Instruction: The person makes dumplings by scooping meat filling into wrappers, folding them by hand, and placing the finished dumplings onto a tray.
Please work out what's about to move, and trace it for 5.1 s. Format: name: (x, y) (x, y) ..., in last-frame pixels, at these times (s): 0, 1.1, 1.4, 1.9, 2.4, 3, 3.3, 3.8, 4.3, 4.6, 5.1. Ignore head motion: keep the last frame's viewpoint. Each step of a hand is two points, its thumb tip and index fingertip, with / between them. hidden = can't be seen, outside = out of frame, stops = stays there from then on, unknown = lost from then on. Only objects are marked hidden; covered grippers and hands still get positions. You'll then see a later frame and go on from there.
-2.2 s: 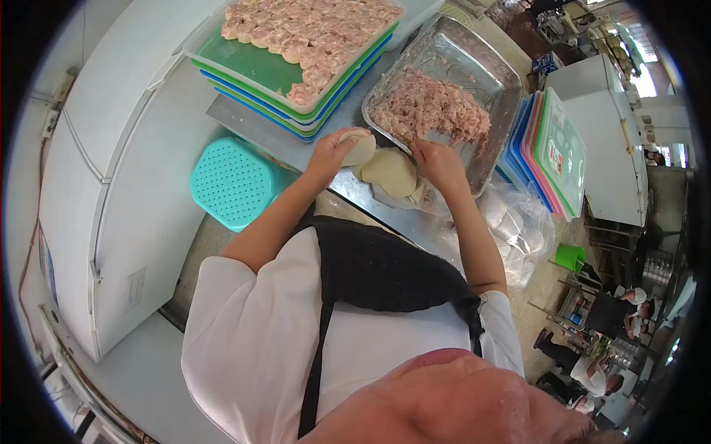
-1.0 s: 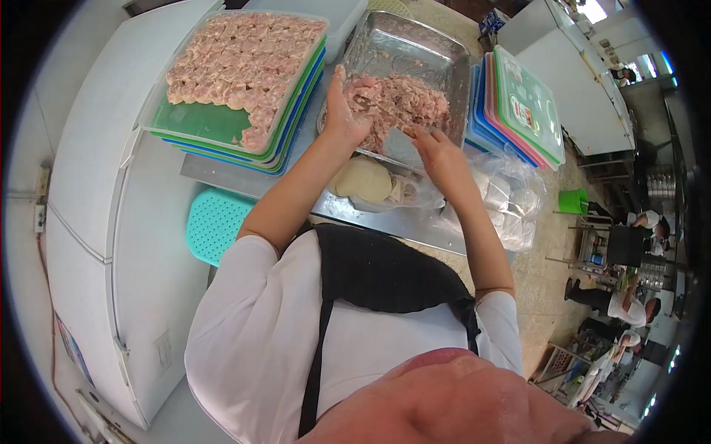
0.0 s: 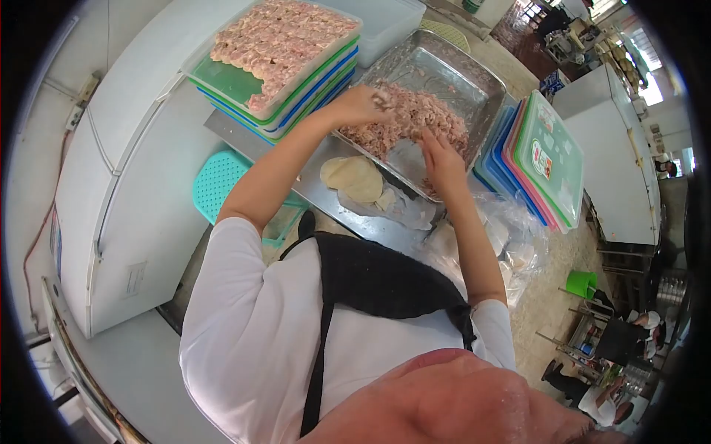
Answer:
metal spreading knife: (407, 120) (310, 94) (351, 131) (365, 145) (360, 144) (376, 143) (427, 154) (437, 154) (435, 156) stops
round dumpling wrapper: (380, 102) (278, 82) (199, 55) (204, 42) (201, 52) (208, 41) (196, 50) hidden hidden hidden hidden
left hand: (385, 120)/(381, 103) (283, 104)/(290, 78) (203, 68)/(207, 49) (208, 50)/(208, 33) (199, 61)/(202, 46) (210, 54)/(211, 28) (183, 33)/(181, 26) (204, 17)/(219, 28) (228, 22)/(249, 28) (231, 36)/(236, 50) (271, 62)/(256, 49)
right hand: (424, 146)/(422, 132) (335, 129)/(343, 114) (352, 144)/(360, 132) (359, 172)/(366, 162) (355, 169)/(361, 159) (374, 163)/(379, 155) (428, 170)/(426, 165) (442, 169)/(437, 163) stops

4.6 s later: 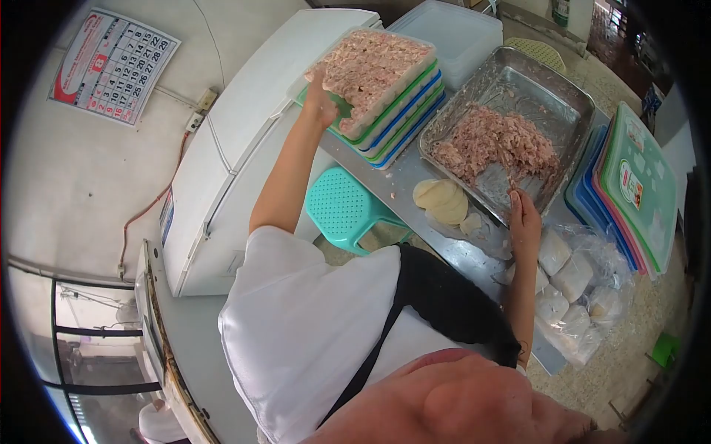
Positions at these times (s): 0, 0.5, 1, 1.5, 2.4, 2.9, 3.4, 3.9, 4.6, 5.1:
metal spreading knife: (512, 180) (507, 180) (473, 163) (458, 163) (468, 167) (466, 169) (501, 147) (481, 156) (496, 151) (496, 151)
round dumpling wrapper: (446, 201) (446, 201) (446, 201) (440, 196) (437, 192) (439, 194) (450, 136) (464, 129) (454, 116) (467, 120)
left hand: (319, 69)/(330, 80) (352, 91)/(343, 80) (419, 172)/(427, 160) (423, 179)/(431, 176) (420, 175)/(427, 174) (426, 174)/(436, 171) (435, 119)/(449, 121) (438, 97)/(475, 108) (464, 132)/(475, 100) (471, 138)/(481, 126)
right hand: (515, 195)/(514, 190) (514, 196)/(512, 190) (496, 184)/(501, 191) (460, 174)/(471, 183) (481, 170)/(483, 182) (476, 177)/(489, 188) (503, 156)/(494, 163) (495, 182)/(498, 175) (507, 176)/(510, 166) (505, 180)/(511, 169)

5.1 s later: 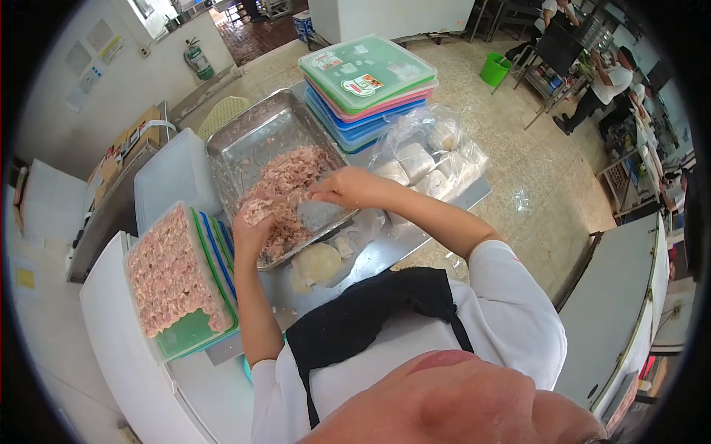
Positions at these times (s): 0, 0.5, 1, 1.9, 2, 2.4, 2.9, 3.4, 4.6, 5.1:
metal spreading knife: (293, 198) (290, 186) (299, 188) (303, 189) (308, 203) (310, 185) (312, 164) (302, 196) (316, 168) (280, 200)
round dumpling wrapper: (254, 212) (264, 190) (258, 206) (253, 227) (252, 228) (254, 231) (241, 232) (243, 229) (239, 235) (239, 240)
pile of minced meat filling: (284, 186) (284, 186) (285, 182) (281, 194) (284, 193) (282, 192) (286, 194) (290, 201) (294, 202) (289, 206)
left hand: (273, 216)/(265, 202) (273, 196)/(264, 192) (274, 208)/(262, 197) (263, 228)/(254, 216) (263, 227)/(254, 217) (264, 227)/(253, 219) (247, 230)/(240, 221) (251, 227)/(240, 218) (244, 233)/(231, 222) (240, 237)/(228, 224)
right hand: (321, 199)/(312, 191) (315, 192)/(298, 186) (318, 196)/(318, 195) (319, 196)/(321, 196) (325, 202)/(326, 201) (316, 144)/(317, 143) (318, 160)/(324, 159) (326, 198)/(325, 195) (337, 149)/(340, 149) (296, 197)/(299, 196)

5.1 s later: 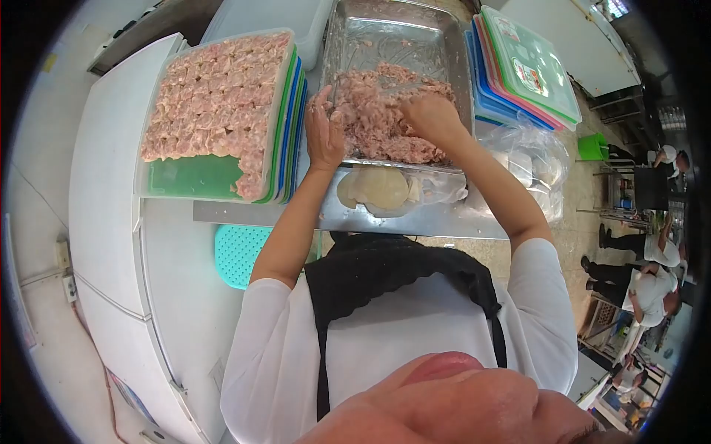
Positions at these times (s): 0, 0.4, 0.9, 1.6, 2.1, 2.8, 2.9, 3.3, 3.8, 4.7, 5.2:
metal spreading knife: (392, 104) (394, 116) (453, 112) (447, 87) (382, 134) (373, 118) (383, 131) (396, 94) (411, 133) (414, 75) (409, 40)
round dumpling wrapper: (331, 112) (335, 107) (346, 115) (347, 113) (337, 111) (326, 106) stops
pile of minced meat filling: (384, 113) (395, 115) (414, 122) (406, 117) (382, 116) (380, 127) (378, 125) (390, 129) (393, 121) (392, 127) (390, 129)
left hand: (338, 110)/(328, 87) (345, 110)/(332, 90) (357, 110)/(346, 90) (356, 110)/(346, 90) (349, 111)/(339, 91) (339, 110)/(326, 86) stops
right hand: (411, 114)/(413, 114) (429, 121)/(432, 119) (479, 117)/(480, 120) (465, 100)/(468, 102) (407, 143)/(410, 139) (383, 117)/(388, 117) (391, 130)/(399, 127) (408, 94)/(410, 91) (432, 140)/(435, 141) (436, 90)/(435, 89) (423, 59)/(422, 55)

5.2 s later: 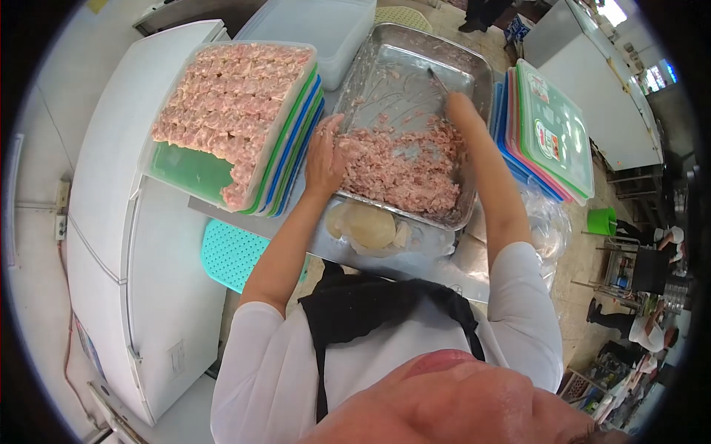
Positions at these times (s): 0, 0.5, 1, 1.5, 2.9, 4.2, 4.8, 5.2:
metal spreading knife: (438, 81) (414, 113) (453, 91) (409, 166) (448, 205) (394, 197) (401, 169) (419, 171)
round dumpling wrapper: (333, 135) (331, 136) (335, 136) (331, 138) (333, 142) (310, 136) (324, 133) (316, 133)
pile of minced meat filling: (398, 166) (399, 169) (409, 174) (389, 169) (395, 171) (381, 165) (391, 158) (382, 161)
left hand: (344, 140)/(340, 117) (347, 146)/(342, 117) (348, 147)/(344, 119) (348, 148)/(344, 119) (349, 150)/(342, 117) (299, 136)/(316, 112) (327, 137)/(334, 114) (316, 139)/(323, 112)
right hand: (447, 103)/(447, 99) (440, 134)/(430, 124) (463, 106)/(463, 106) (430, 179)/(431, 179) (464, 210)/(469, 209) (406, 204)/(407, 201) (405, 180)/(410, 184) (445, 179)/(449, 181)

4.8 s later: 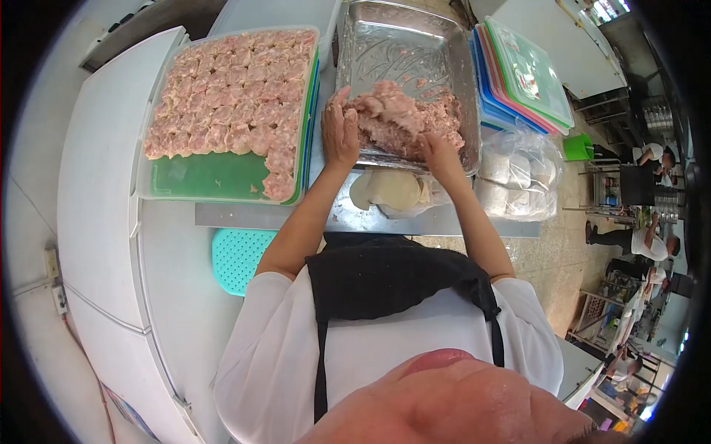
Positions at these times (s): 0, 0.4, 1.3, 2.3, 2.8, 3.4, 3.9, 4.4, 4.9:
metal spreading knife: (413, 130) (437, 128) (422, 77) (388, 90) (466, 101) (469, 122) (469, 150) (470, 117) (456, 147)
pile of minced meat filling: (401, 122) (400, 125) (412, 123) (405, 127) (414, 126) stops
left hand: (351, 110)/(346, 89) (342, 113)/(338, 88) (362, 110)/(350, 88) (365, 111)/(350, 88) (367, 114)/(353, 88) stops
right hand: (420, 139)/(423, 142) (462, 130)/(465, 131) (451, 73)/(455, 75) (403, 84)/(409, 83) (481, 99)/(493, 103) (480, 129)/(489, 131) (487, 155)/(491, 158) (490, 113)/(495, 118) (469, 148)/(477, 151)

